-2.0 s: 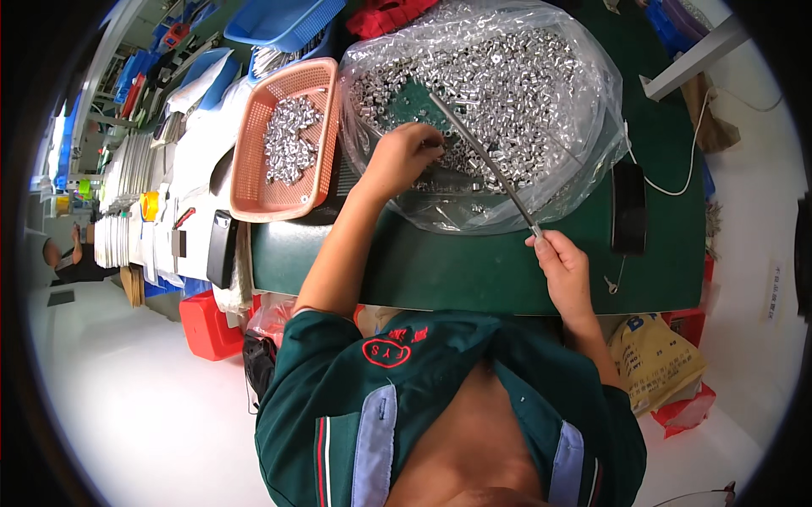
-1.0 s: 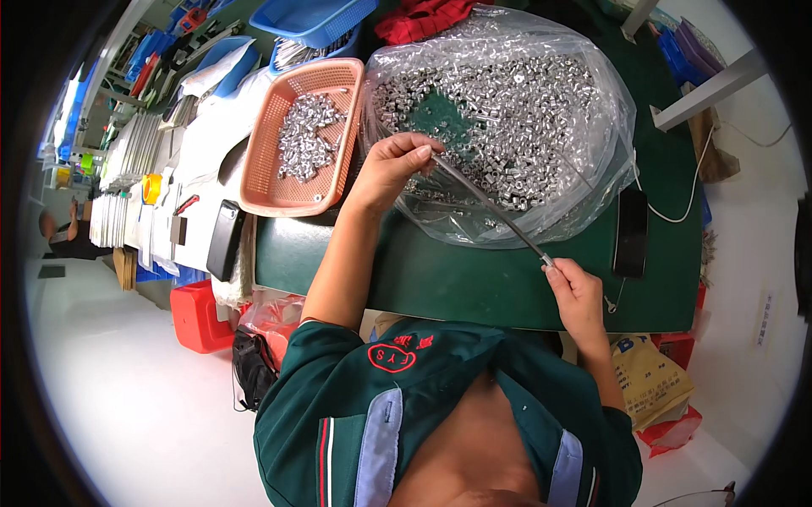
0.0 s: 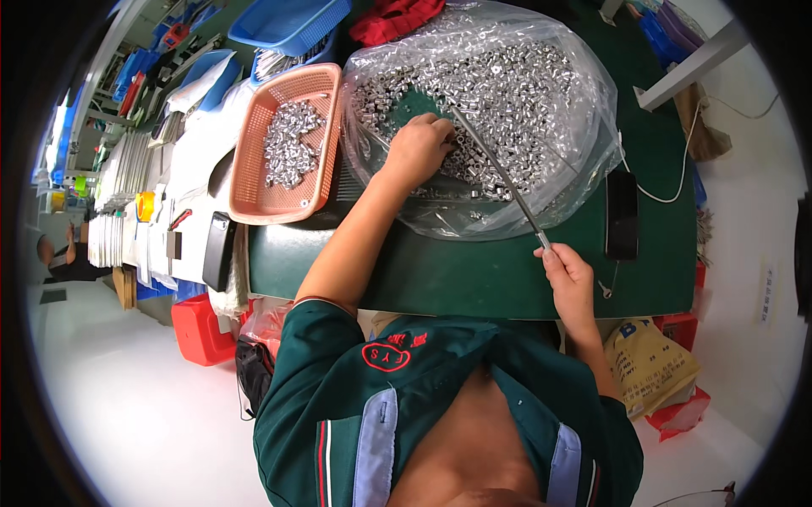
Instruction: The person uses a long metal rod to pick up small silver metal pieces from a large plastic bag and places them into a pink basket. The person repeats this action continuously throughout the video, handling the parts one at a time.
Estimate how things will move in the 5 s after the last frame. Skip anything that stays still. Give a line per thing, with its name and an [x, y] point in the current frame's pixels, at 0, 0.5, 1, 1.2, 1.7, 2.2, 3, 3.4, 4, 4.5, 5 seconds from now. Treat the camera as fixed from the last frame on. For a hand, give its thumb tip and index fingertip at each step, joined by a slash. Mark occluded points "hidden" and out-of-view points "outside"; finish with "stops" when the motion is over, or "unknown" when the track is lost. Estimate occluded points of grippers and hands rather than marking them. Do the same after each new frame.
long metal rod: [505, 176] [492, 181] [483, 191] [483, 198] [502, 167] [506, 168] [483, 187] [482, 188] [488, 181] [520, 174] [513, 175]
small silver metal piece: hidden [404, 120] [419, 135] [423, 145] hidden hidden hidden hidden hidden hidden hidden
small silver metal piece: hidden hidden hidden hidden hidden hidden [414, 129] [435, 148] hidden hidden hidden
left hand: [448, 146]/[446, 136] [394, 120]/[411, 121] [413, 132]/[423, 128] [419, 141]/[418, 143] [453, 130]/[454, 122] [452, 137]/[453, 128] [405, 123]/[420, 125] [430, 141]/[433, 144] [414, 126]/[410, 119] [456, 131]/[459, 126] [454, 142]/[464, 132]

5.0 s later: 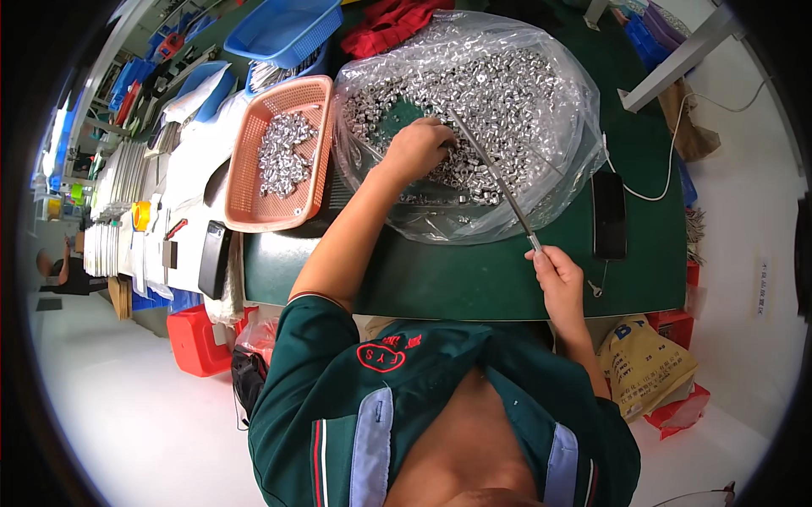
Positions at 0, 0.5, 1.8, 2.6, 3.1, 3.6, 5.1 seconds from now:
long metal rod: [500, 180] [484, 184] [503, 177] [498, 187] [482, 191] [466, 209] [500, 186]
left hand: [442, 150]/[451, 140] [393, 119]/[406, 124] [442, 134]/[442, 125] [395, 175]/[395, 169] [407, 213]/[406, 202] [376, 167]/[392, 159] [431, 115]/[425, 116]
right hand: [537, 255]/[529, 257] [528, 255]/[524, 256] [538, 253]/[531, 254] [539, 259]/[533, 258] [527, 259]/[523, 257] [519, 270]/[516, 267] [537, 260]/[530, 261]

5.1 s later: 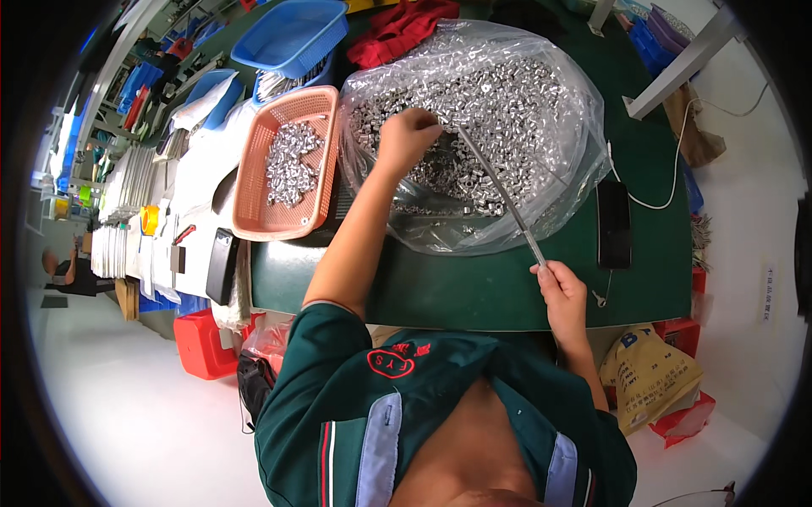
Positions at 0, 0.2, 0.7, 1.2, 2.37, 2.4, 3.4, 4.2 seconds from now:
long metal rod: [505, 196] [492, 201] [484, 211] [491, 188] [485, 202] [485, 203] [466, 211] [464, 216]
small silver metal piece: hidden [415, 123] [427, 150] hidden hidden hidden hidden hidden
small silver metal piece: hidden hidden hidden hidden [415, 126] [414, 127] [413, 145] [408, 154]
left hand: [437, 125]/[431, 126] [400, 121]/[413, 118] [421, 149]/[428, 146] [442, 148]/[441, 139] [404, 126]/[413, 122] [403, 126]/[413, 122] [405, 149]/[409, 144] [393, 148]/[404, 147]
right hand: [542, 271]/[535, 271] [533, 268]/[528, 268] [531, 272]/[530, 270] [530, 264]/[524, 263] [528, 271]/[523, 272] [526, 271]/[521, 272] [510, 281]/[503, 284] [509, 279]/[503, 283]

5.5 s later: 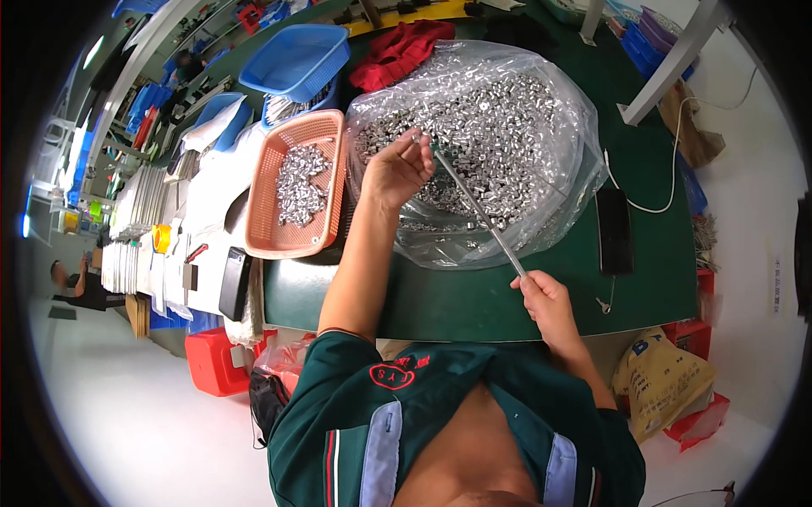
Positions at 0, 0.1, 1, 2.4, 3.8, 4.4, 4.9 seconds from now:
long metal rod: [485, 215] [480, 216] [464, 224] [508, 209] [498, 202] [498, 210] [476, 222]
small silver metal piece: hidden hidden hidden hidden hidden [433, 143] [420, 157]
left hand: [404, 139]/[415, 131] [408, 144]/[418, 136] [405, 168]/[430, 172] [444, 153]/[441, 148] [442, 159]/[442, 151] [430, 146]/[429, 143] [408, 158]/[409, 156]
right hand: [524, 281]/[514, 289] [521, 282]/[512, 290] [512, 284]/[508, 287] [539, 278]/[529, 282] [533, 274]/[524, 279] [534, 280]/[526, 283] [520, 287]/[513, 291]

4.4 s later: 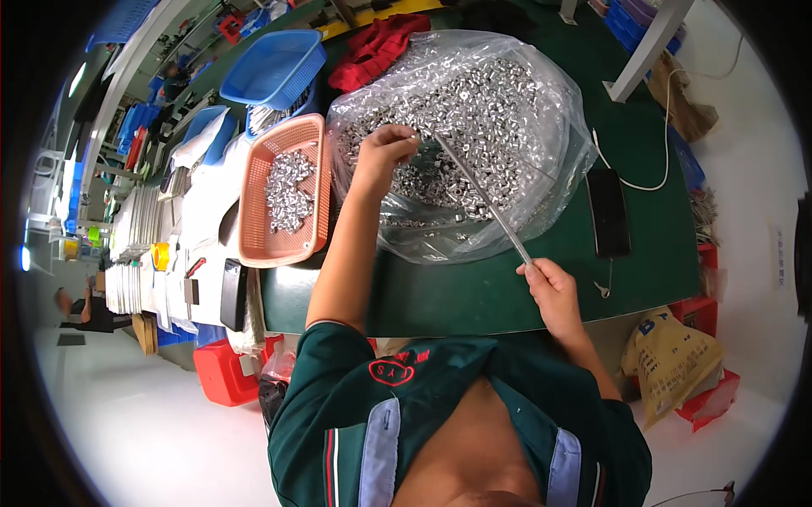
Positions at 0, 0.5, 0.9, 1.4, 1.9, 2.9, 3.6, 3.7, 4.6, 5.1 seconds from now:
long metal rod: [487, 200] [465, 213] [465, 219] [477, 196] [483, 199] [468, 216] [487, 193] [491, 191] [485, 199] [482, 203]
small silver metal piece: [416, 137] [403, 153] [407, 165] hidden hidden hidden hidden hidden hidden hidden
left hand: [414, 141]/[413, 138] [390, 154]/[391, 153] [399, 165]/[398, 160] [423, 166]/[422, 156] [431, 163]/[428, 153] [402, 165]/[401, 170] [428, 161]/[432, 142] [443, 158]/[447, 139] [404, 165]/[409, 150] [404, 156]/[407, 147]
right hand: [528, 269]/[521, 273] [514, 277]/[509, 281] [515, 281]/[512, 283] [519, 265]/[513, 268] [523, 270]/[516, 272] [523, 273]/[523, 272] [526, 263]/[518, 266] [531, 263]/[522, 268] unknown

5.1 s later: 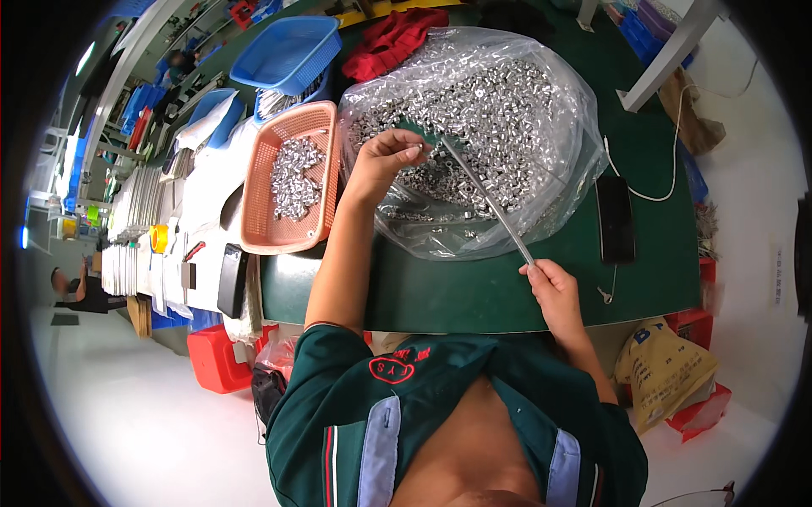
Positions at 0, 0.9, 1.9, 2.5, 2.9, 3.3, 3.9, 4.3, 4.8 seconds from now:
long metal rod: [491, 202] [473, 207] [500, 195] [480, 206] [477, 211] [492, 190] [495, 189] [482, 196] [483, 183]
left hand: [416, 150]/[419, 140] [450, 183]/[452, 177] [434, 151]/[425, 147] [399, 147]/[413, 143] [414, 154]/[420, 151] [419, 156]/[419, 145] [425, 156]/[424, 152] [387, 138]/[400, 137] [392, 140]/[407, 137]
right hand: [531, 270]/[523, 273] [521, 272]/[520, 270] [534, 264]/[526, 266] [529, 273]/[524, 271] [527, 272]/[528, 270] [530, 259]/[525, 259] [532, 260]/[526, 261] [527, 263]/[523, 261] [525, 258]/[524, 254]

